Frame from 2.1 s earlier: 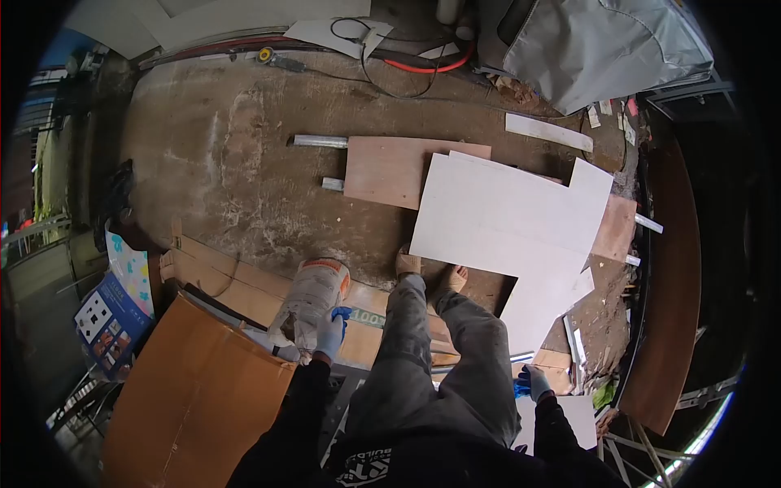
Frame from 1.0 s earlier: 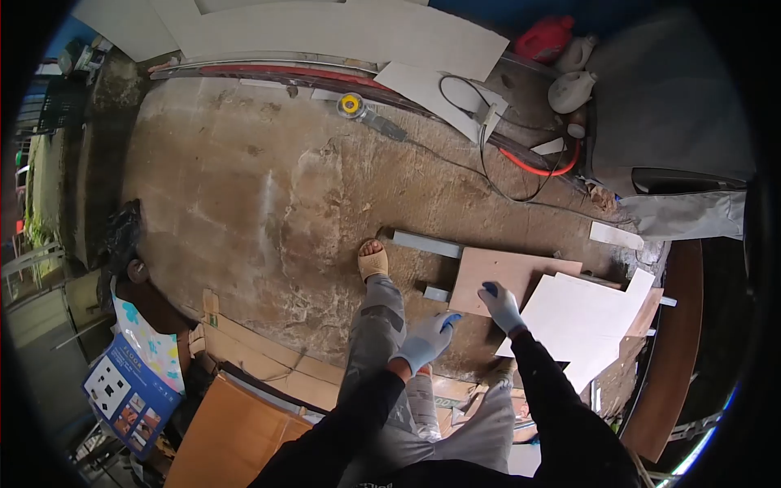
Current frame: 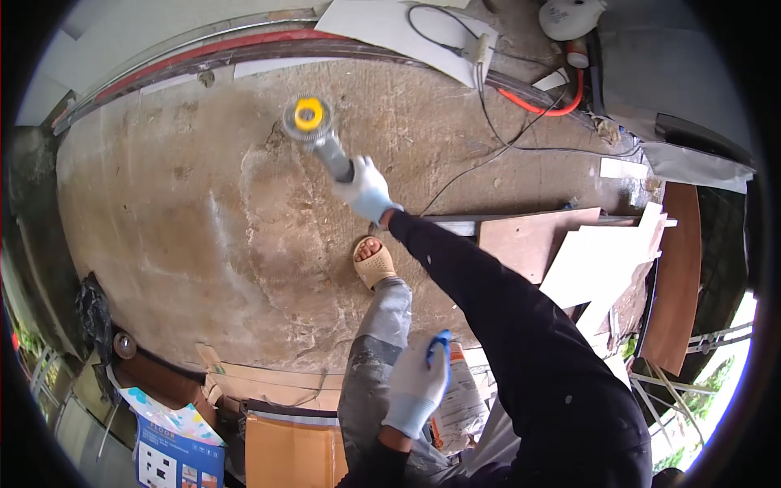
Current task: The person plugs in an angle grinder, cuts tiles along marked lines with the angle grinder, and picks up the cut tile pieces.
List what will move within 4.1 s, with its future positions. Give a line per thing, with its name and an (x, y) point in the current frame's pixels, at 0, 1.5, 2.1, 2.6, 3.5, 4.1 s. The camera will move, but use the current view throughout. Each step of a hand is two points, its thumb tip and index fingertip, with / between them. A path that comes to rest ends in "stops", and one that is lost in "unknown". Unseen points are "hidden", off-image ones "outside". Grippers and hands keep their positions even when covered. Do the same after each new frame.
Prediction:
angle grinder with yellow disc: (327, 146) (120, 440) (285, 50) (275, 69) (274, 34) (218, 22)
white power strip: (482, 55) (482, 55) (482, 55) (482, 55) (380, 74) (387, 89)

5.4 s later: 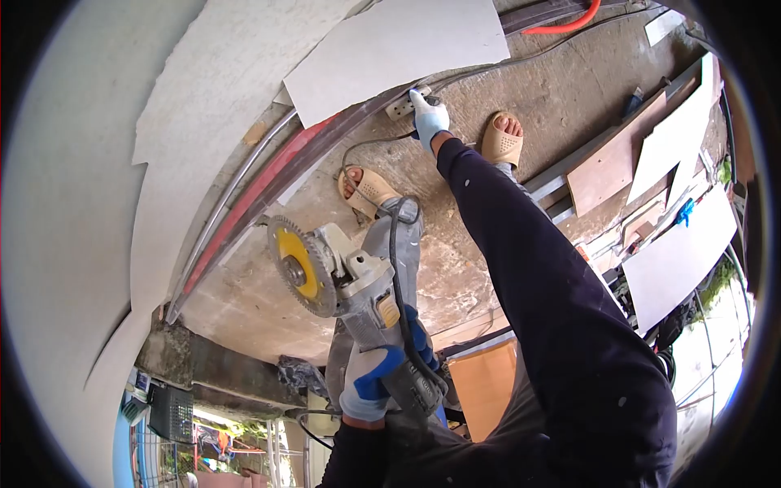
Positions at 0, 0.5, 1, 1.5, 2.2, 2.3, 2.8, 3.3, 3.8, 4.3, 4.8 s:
angle grinder with yellow disc: (366, 305) (385, 295) (390, 300) (387, 299) (423, 340) (471, 400) hidden hidden (674, 429) (698, 392) hidden
left hand: (397, 352)/(409, 310) (419, 322)/(417, 301) (417, 322)/(420, 304) (419, 325)/(416, 299) (465, 354)/(431, 322) (514, 394)/(473, 373) unknown
right hand: (412, 92)/(417, 107) (437, 122)/(445, 125) (441, 119)/(451, 120) (430, 110)/(434, 110) (565, 239)/(558, 231) (611, 386)/(621, 330) unknown

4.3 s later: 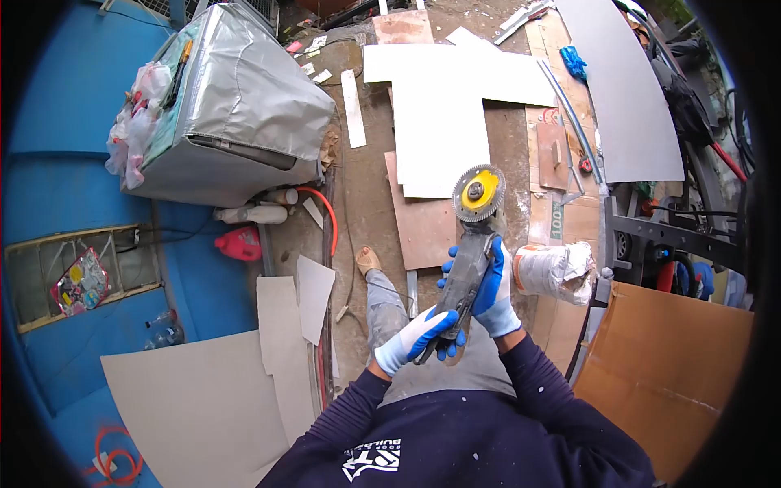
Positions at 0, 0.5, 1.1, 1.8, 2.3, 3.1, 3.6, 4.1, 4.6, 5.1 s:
angle grinder with yellow disc: (471, 250) (353, 179) (361, 124) (396, 88) (412, 92) (426, 69) (419, 68) (415, 76) (397, 73) (392, 68)
left hand: (453, 310)/(464, 315) (329, 238)/(339, 238) (335, 176)/(343, 177) (376, 113)/(382, 119) (396, 112)/(400, 120) (416, 92)/(419, 99) (401, 84)/(403, 91) (369, 72)/(370, 72) (368, 100)/(370, 99) (369, 97)/(371, 97)
right hand: (501, 241)/(456, 248) (375, 171)/(355, 176) (373, 119)/(360, 130) (407, 84)/(396, 97) (420, 91)/(412, 98) (432, 64)/(429, 68) (410, 72)/(417, 74) (407, 82)/(414, 85) (392, 80)/(399, 80) (388, 74)/(394, 75)

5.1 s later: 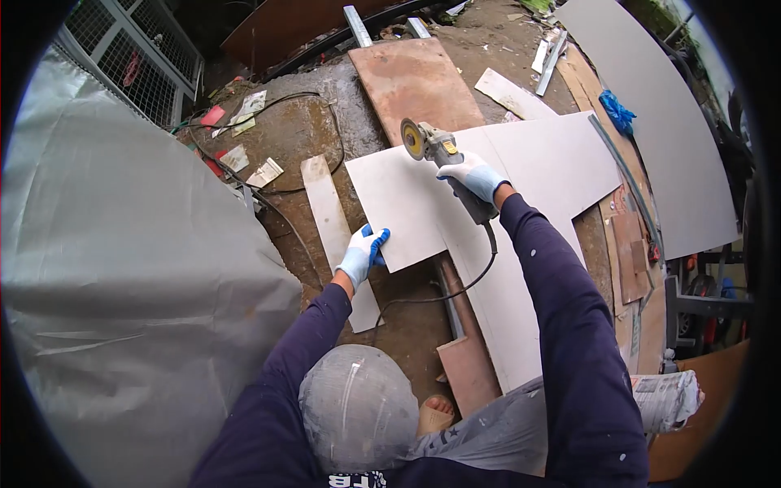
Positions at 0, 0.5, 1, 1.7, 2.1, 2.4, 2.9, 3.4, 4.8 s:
angle grinder with yellow disc: (444, 156) (464, 164) (439, 154) (433, 149) (430, 148) (432, 150) (434, 156) (439, 163) (448, 185)
large white marked tile: (503, 250) (521, 250) (485, 222) stops
right hand: (440, 174)/(448, 174) (458, 181)/(463, 182) (435, 172)/(443, 170) (428, 166)/(436, 168) (426, 165)/(434, 167) (427, 168)/(435, 169) (431, 173)/(439, 172) (435, 184)/(441, 181) (446, 207)/(448, 199)

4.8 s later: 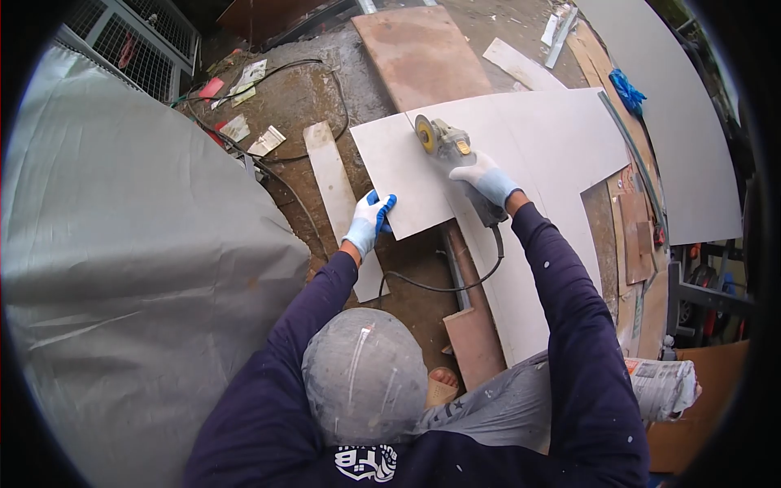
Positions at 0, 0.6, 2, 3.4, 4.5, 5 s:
angle grinder with yellow disc: (458, 151) (463, 162) (478, 188) (488, 214) (592, 205) (637, 301)
small rectangular white tile piece: hidden hidden (400, 173) (400, 173) (342, 207) (339, 205)
left hand: (393, 196)/(394, 192) (393, 195)/(393, 191) (393, 194)/(393, 192) (392, 195)/(392, 192) (327, 228)/(319, 226) (433, 227)/(428, 229)
right hand: (455, 174)/(457, 166) (460, 185)/(465, 172) (477, 213)/(482, 198) (487, 238)/(493, 222) (582, 220)/(582, 218) (627, 308)/(624, 307)

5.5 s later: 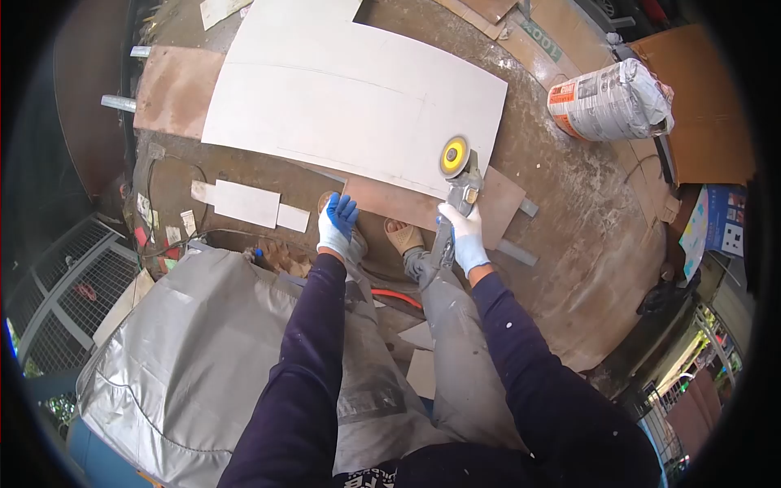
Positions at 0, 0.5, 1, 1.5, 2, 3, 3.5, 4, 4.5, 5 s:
angle grinder with yellow disc: (463, 195) (438, 216) (421, 224) (422, 226) (412, 221) (411, 221) (411, 217) (410, 215) (412, 211) (415, 201)
large white marked tile: (354, 98) (354, 98) (354, 98) (354, 98) (354, 98) (374, 119) (374, 118) stops
left hand: (330, 197)/(336, 193) (351, 173)/(354, 173) (356, 170)/(360, 172) (338, 180)/(338, 183) (342, 165)/(346, 171) stops
right hand: (442, 207)/(451, 201) (418, 225)/(430, 219) (405, 235)/(419, 230) (407, 239)/(422, 234) (399, 229)/(412, 225) (397, 228)/(412, 224) (398, 226)/(412, 223) (398, 224)/(412, 221) (397, 219)/(411, 218) (401, 210)/(415, 208)

